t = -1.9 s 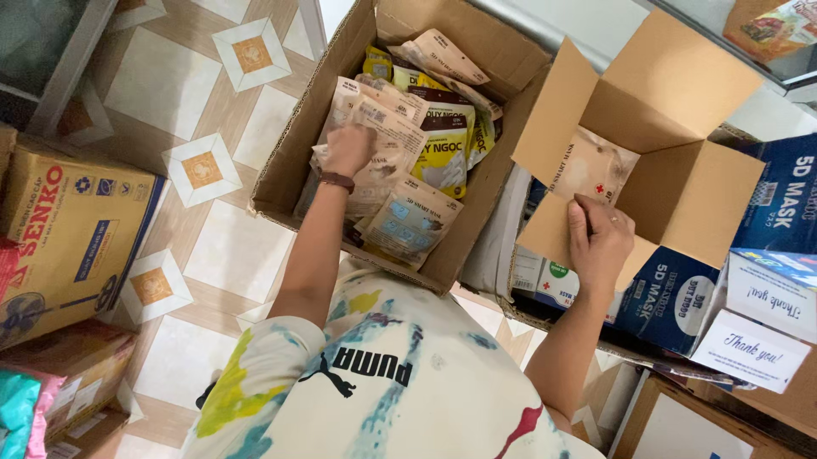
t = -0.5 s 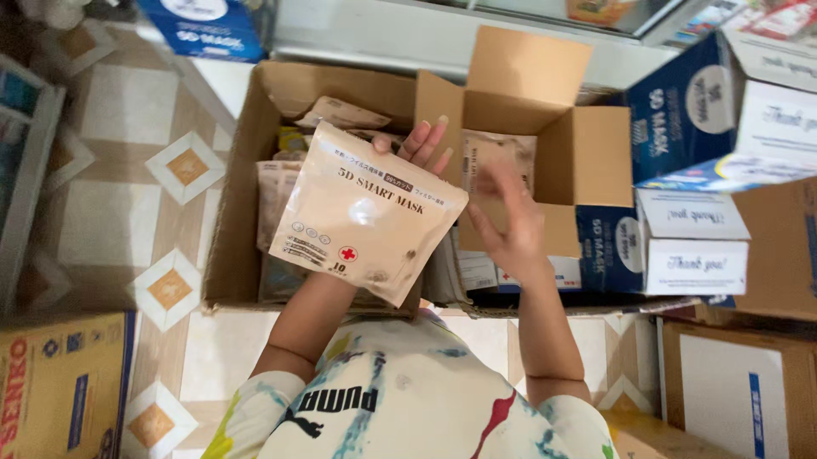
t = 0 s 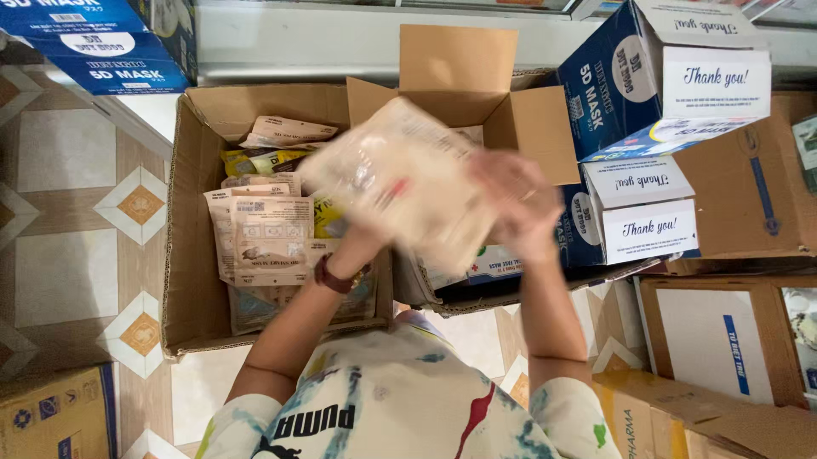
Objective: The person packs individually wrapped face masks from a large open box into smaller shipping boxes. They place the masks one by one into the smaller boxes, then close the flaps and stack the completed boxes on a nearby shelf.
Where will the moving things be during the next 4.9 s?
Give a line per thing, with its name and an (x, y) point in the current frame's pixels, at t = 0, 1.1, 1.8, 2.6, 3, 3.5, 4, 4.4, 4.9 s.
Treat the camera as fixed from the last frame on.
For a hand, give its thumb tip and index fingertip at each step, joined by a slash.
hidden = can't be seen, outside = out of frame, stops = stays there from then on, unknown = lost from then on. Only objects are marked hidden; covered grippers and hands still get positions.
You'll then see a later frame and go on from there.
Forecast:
beige 5D Smart Mask packet: (402, 182) (438, 160) (442, 153) (438, 167) stops
beige 5D Smart Mask packet: (272, 238) (272, 238) (272, 238) (283, 231) (282, 227) (241, 170) (326, 182) (396, 178) (464, 152)
left hand: (412, 189)/(431, 184) (433, 246)/(431, 210) (436, 244)/(434, 211) (273, 243)/(233, 236) (267, 231)/(264, 234) (226, 203)/(224, 194) (299, 195)/(276, 183) (368, 194)/(365, 186) (439, 207)/(456, 192)
right hand: (470, 192)/(474, 169) (456, 192)/(462, 165) (453, 183)/(450, 171) (424, 209)/(429, 193) (420, 209)/(427, 193) (423, 210)/(429, 194) (427, 213)/(432, 189) (440, 218)/(447, 194) (516, 184)/(505, 160)

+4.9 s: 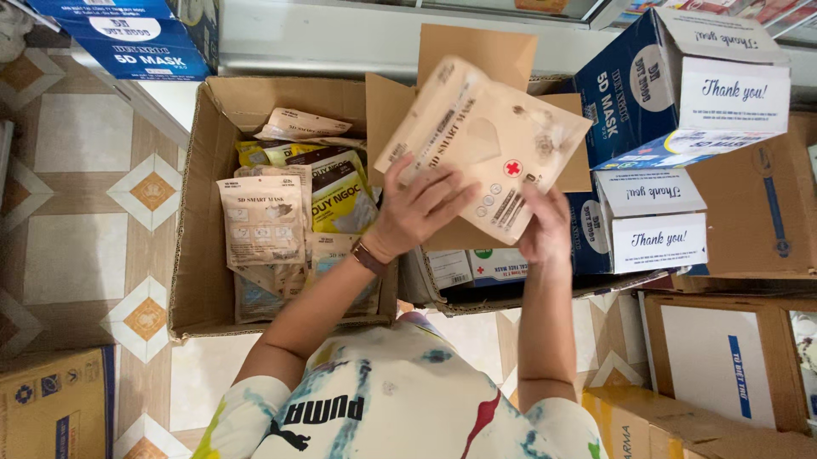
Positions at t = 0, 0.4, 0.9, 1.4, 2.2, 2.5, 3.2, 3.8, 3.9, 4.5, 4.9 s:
beige 5D Smart Mask packet: (483, 150) (517, 112) (466, 145) (465, 154) (462, 149) (465, 158) stops
beige 5D Smart Mask packet: (262, 221) (262, 221) (262, 221) (262, 221) (262, 221) (262, 221) (275, 216) (283, 210) (282, 212) (300, 164) (405, 183)
left hand: (454, 205)/(472, 190) (457, 240)/(459, 215) (451, 241)/(453, 217) (448, 240)/(452, 215) (434, 238)/(431, 226) (317, 198)/(313, 193) (319, 232)/(288, 199) (272, 220)/(255, 206) (252, 219)/(237, 209) (269, 184)/(272, 168) (353, 187)/(363, 170)
right hand: (531, 185)/(521, 162) (554, 136)/(564, 100) (494, 151)/(495, 135) (471, 177)/(474, 161) (457, 175)/(456, 160) (433, 207)/(440, 186) (431, 206)/(438, 187) (433, 207)/(438, 188) (432, 207)/(438, 188) (442, 209)/(445, 184) (472, 227)/(483, 190)

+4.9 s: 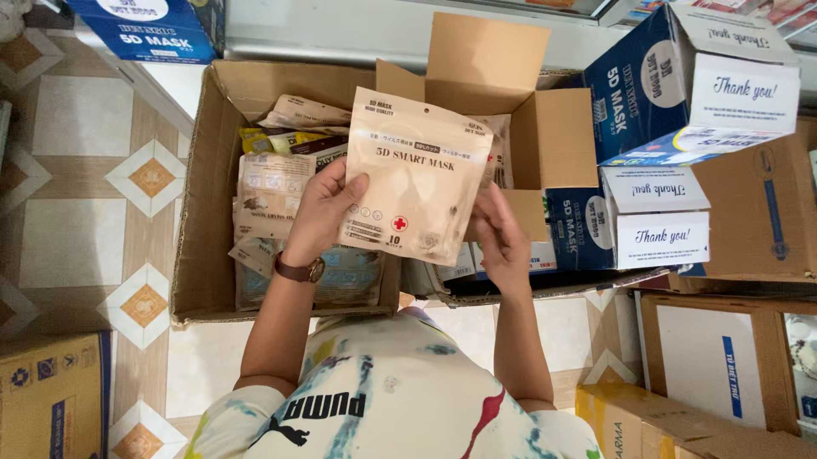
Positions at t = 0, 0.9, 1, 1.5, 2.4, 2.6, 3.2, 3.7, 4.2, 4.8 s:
beige 5D Smart Mask packet: (415, 176) (609, 104) (595, 108) (582, 104) (461, 142) (460, 151) (463, 149) (473, 151) stops
left hand: (361, 179)/(371, 163) (444, 218)/(445, 187) (452, 236)/(451, 192) (445, 235)/(446, 197) (441, 236)/(443, 198) (440, 236)/(444, 198) (441, 235)/(446, 198) (385, 209)/(383, 190) (322, 211)/(279, 179) (303, 218)/(276, 172)
right hand: (479, 222)/(491, 186) (601, 151)/(589, 157) (594, 149)/(586, 147) (570, 148)/(565, 152) (476, 156)/(481, 144) (466, 182)/(474, 161) (464, 175)/(468, 179) (455, 196)/(460, 184) stops

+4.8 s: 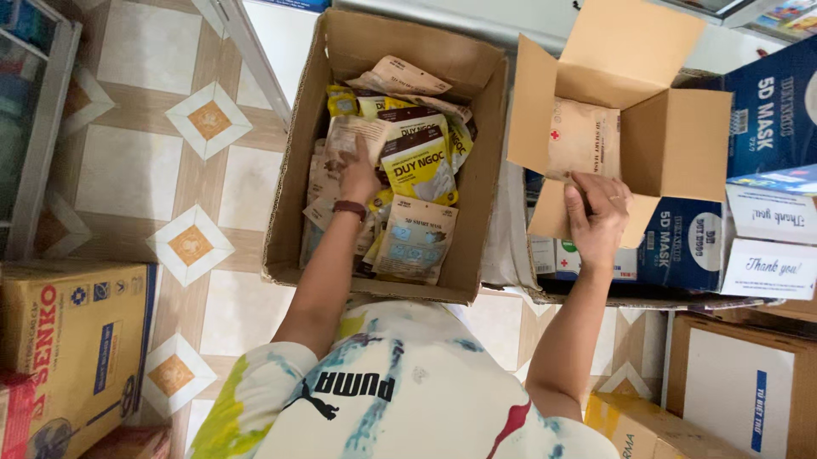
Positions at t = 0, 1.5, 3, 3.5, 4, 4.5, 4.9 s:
beige 5D Smart Mask packet: (355, 150) (483, 148) (581, 67) (580, 149) (630, 109) (593, 125) (584, 134)
left hand: (372, 181)/(354, 130) (450, 139)/(459, 127) (517, 78)/(529, 63) (547, 106)/(557, 104) (516, 102)/(519, 76) (498, 132)/(502, 100) (498, 134)/(502, 99)
right hand: (569, 185)/(576, 175) (586, 168)/(595, 142) (722, 134)/(715, 116) (662, 184)/(722, 142) (660, 150)/(673, 119) (615, 143)/(610, 117) (575, 170)/(580, 140)

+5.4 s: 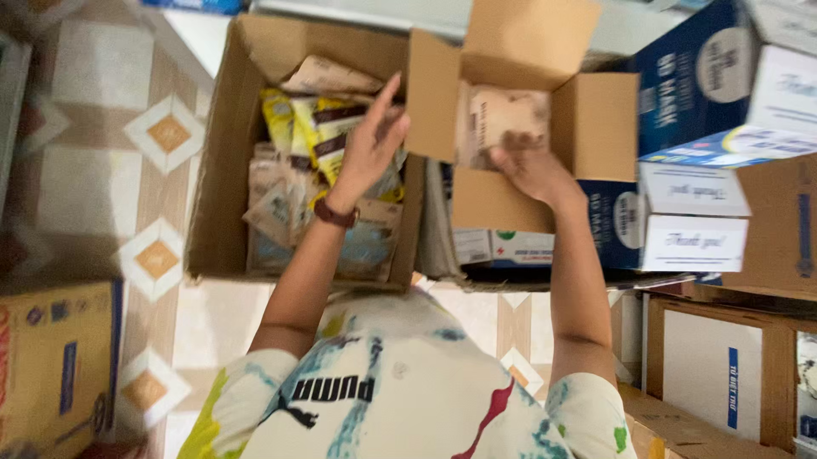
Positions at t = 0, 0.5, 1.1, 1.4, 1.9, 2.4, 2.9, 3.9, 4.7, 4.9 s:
beige 5D Smart Mask packet: (332, 78) (332, 78) (332, 78) (332, 78) (349, 89) (334, 109) (347, 162) (318, 224) (628, 90) (526, 102)
beige 5D Smart Mask packet: hidden hidden hidden hidden hidden (354, 115) (364, 201) (371, 184) stops
left hand: (402, 125)/(391, 86) (328, 186)/(322, 183) (384, 233)/(390, 213) (357, 136)/(348, 117) (335, 97)/(325, 69) (335, 137)/(343, 130) (346, 213)/(353, 203) (316, 156)/(317, 146) (469, 199)/(486, 181) (472, 228)/(485, 209)
right hand: (493, 154)/(492, 149) (501, 161)/(502, 157) (502, 161)/(501, 159) (502, 162)/(500, 159) (504, 170)/(503, 165) (507, 167)/(505, 163) (501, 162)/(499, 159) (494, 277)/(468, 198) (606, 156)/(606, 152) (566, 155)/(560, 122)

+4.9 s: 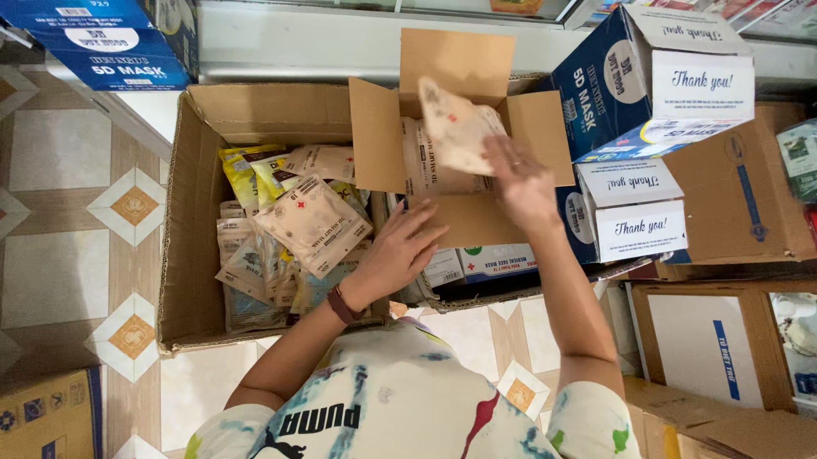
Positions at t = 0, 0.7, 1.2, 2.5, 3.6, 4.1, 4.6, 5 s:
beige 5D Smart Mask packet: (460, 128) (448, 140) (447, 144) (431, 162) stops
beige 5D Smart Mask packet: (314, 224) (314, 224) (314, 224) (307, 220) (348, 238) (493, 141) (449, 136) (450, 136)
left hand: (434, 246)/(443, 227) (429, 255)/(438, 235) (432, 258)/(439, 239) (297, 224)/(286, 224) (316, 208)/(318, 182) (335, 198)/(353, 191) (341, 213)/(356, 204) (343, 212)/(358, 205)
right hand: (507, 168)/(494, 140) (472, 164)/(462, 134) (447, 180)/(450, 174) (447, 171)/(447, 169) (414, 230)/(418, 211) (518, 168)/(520, 150) (489, 158)/(486, 139) (479, 163)/(486, 144)

